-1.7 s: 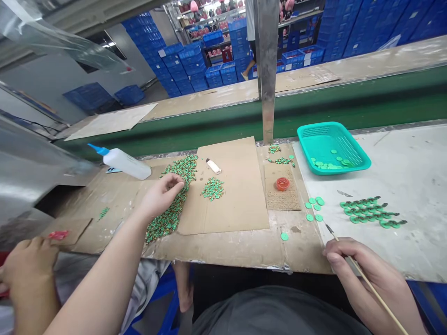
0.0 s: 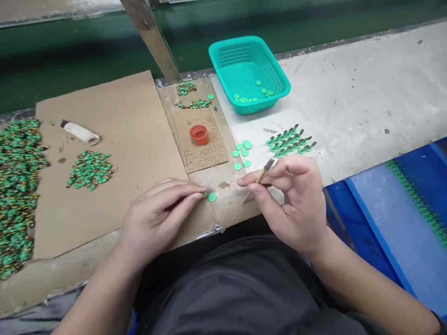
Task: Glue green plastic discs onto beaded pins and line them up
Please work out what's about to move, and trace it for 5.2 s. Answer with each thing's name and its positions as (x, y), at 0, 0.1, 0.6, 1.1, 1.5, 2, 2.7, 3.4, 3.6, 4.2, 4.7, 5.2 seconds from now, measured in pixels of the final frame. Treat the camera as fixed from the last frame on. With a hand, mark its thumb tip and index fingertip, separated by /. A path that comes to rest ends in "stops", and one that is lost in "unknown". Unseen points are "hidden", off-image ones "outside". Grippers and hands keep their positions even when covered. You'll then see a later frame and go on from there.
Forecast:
wooden glue applicator stick: (260, 179) (255, 179) (255, 178) (256, 181) (258, 183) (235, 189) (276, 171) (239, 152) (233, 151) (211, 167) (269, 175) (273, 195)
green plastic disc: (212, 197) (212, 197) (212, 197) (212, 197) (217, 194) (217, 192) (217, 189) (215, 189) (214, 190) (215, 191) (215, 191) (215, 225)
green and gold beaded pin: (205, 195) (207, 197) (210, 195) (212, 198) (213, 199) hidden hidden (211, 192) (211, 193) (212, 193) (213, 194) (203, 220)
left hand: (200, 195)/(208, 195) (201, 195)/(210, 195) (207, 195)/(214, 195) (209, 200)/(214, 199) (212, 198)/(214, 197) (211, 200)/(216, 198) (209, 197)/(213, 195) (211, 198)/(210, 190) (211, 197)/(210, 195) (211, 195)/(209, 196) (210, 195)/(211, 192) (206, 207)/(208, 216)
right hand: (251, 188)/(256, 178) (246, 191)/(242, 184) (243, 194)/(241, 196) (243, 198)/(242, 203) (223, 203)/(229, 212) (210, 204)/(211, 202) (217, 191)/(228, 199) (209, 187)/(217, 194) (206, 189)/(214, 194) (203, 192)/(201, 195) (235, 189)/(236, 196) (243, 200)/(238, 206)

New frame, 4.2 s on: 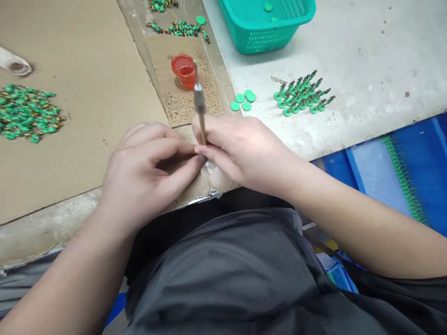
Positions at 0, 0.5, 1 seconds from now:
wooden glue applicator stick: (201, 114) (280, 124) (280, 151)
green plastic disc: (206, 154) (206, 153) (203, 182)
green and gold beaded pin: (203, 151) (204, 151) (190, 162)
left hand: (201, 154)/(200, 156) (201, 150)/(202, 150) (195, 140)/(199, 160)
right hand: (191, 147)/(188, 151) (234, 140)/(235, 151) (243, 158)/(236, 164)

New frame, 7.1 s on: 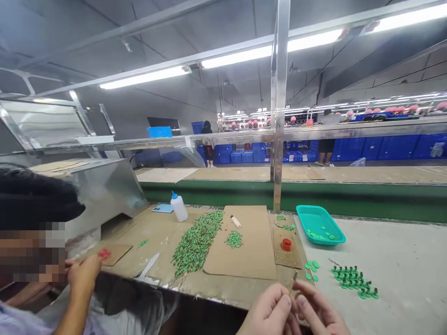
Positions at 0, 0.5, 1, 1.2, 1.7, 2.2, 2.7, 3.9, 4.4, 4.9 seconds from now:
wooden glue applicator stick: outside (317, 321) (288, 288) (306, 296) (325, 283) (316, 286) (333, 277) (302, 221) (297, 221) (302, 222)
green plastic disc: (309, 276) (309, 276) (309, 276) (309, 276) (310, 267) (295, 271) (292, 270) (289, 273) stops

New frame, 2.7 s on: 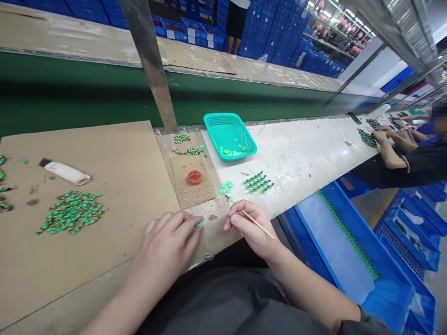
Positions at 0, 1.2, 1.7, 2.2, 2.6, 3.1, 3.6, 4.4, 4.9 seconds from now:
wooden glue applicator stick: (252, 220) (211, 155) (203, 156) (211, 157) (232, 218) (226, 223) (228, 221) (219, 173) (203, 155)
left hand: (197, 225)/(201, 222) (197, 249)/(199, 235) unknown
right hand: (228, 216)/(227, 220) (187, 165)/(200, 173) (180, 167)/(199, 176) (187, 169)/(199, 178) (201, 223)/(207, 230) (193, 227)/(202, 237) (193, 227)/(202, 237) (195, 181)/(202, 189) (184, 167)/(198, 177)

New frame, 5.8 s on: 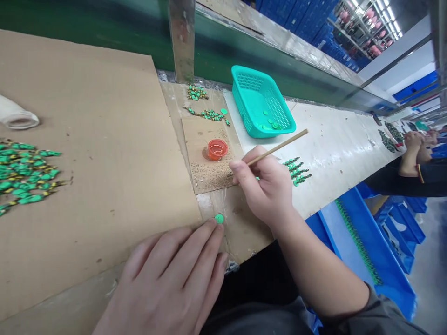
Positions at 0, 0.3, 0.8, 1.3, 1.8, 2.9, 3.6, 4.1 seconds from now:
wooden glue applicator stick: (269, 153) (262, 155) (283, 212) (282, 213) (318, 218) (266, 254) (283, 285) (289, 282)
left hand: (219, 263)/(225, 232) (221, 261)/(226, 231) (219, 271)/(228, 238) (219, 268)/(225, 241) (222, 257)/(227, 229) unknown
right hand: (231, 158)/(240, 179) (227, 162)/(236, 181) (227, 220)/(238, 232) (223, 221)/(236, 235) (264, 211)/(258, 214) (233, 244)/(231, 245) unknown

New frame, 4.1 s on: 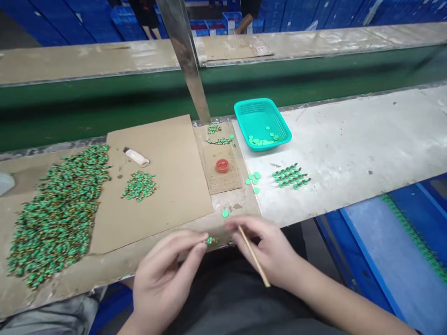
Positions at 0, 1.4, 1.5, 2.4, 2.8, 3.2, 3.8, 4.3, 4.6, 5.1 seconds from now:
wooden glue applicator stick: (251, 251) (228, 211) (227, 210) (261, 198) (260, 198) (255, 204) (247, 208) (238, 219) (241, 208) (247, 190)
green and gold beaded pin: (210, 241) (153, 215) (149, 213) (226, 211) (227, 211) (230, 213) hidden hidden hidden (229, 212)
right hand: (232, 233)/(223, 229) (226, 217)/(227, 214) (227, 218)/(226, 213) (248, 203)/(248, 212) (248, 203)/(248, 213) (243, 209)/(244, 217) (233, 212)/(233, 220) (227, 218)/(229, 226) (231, 212)/(231, 217) (233, 206)/(238, 214)

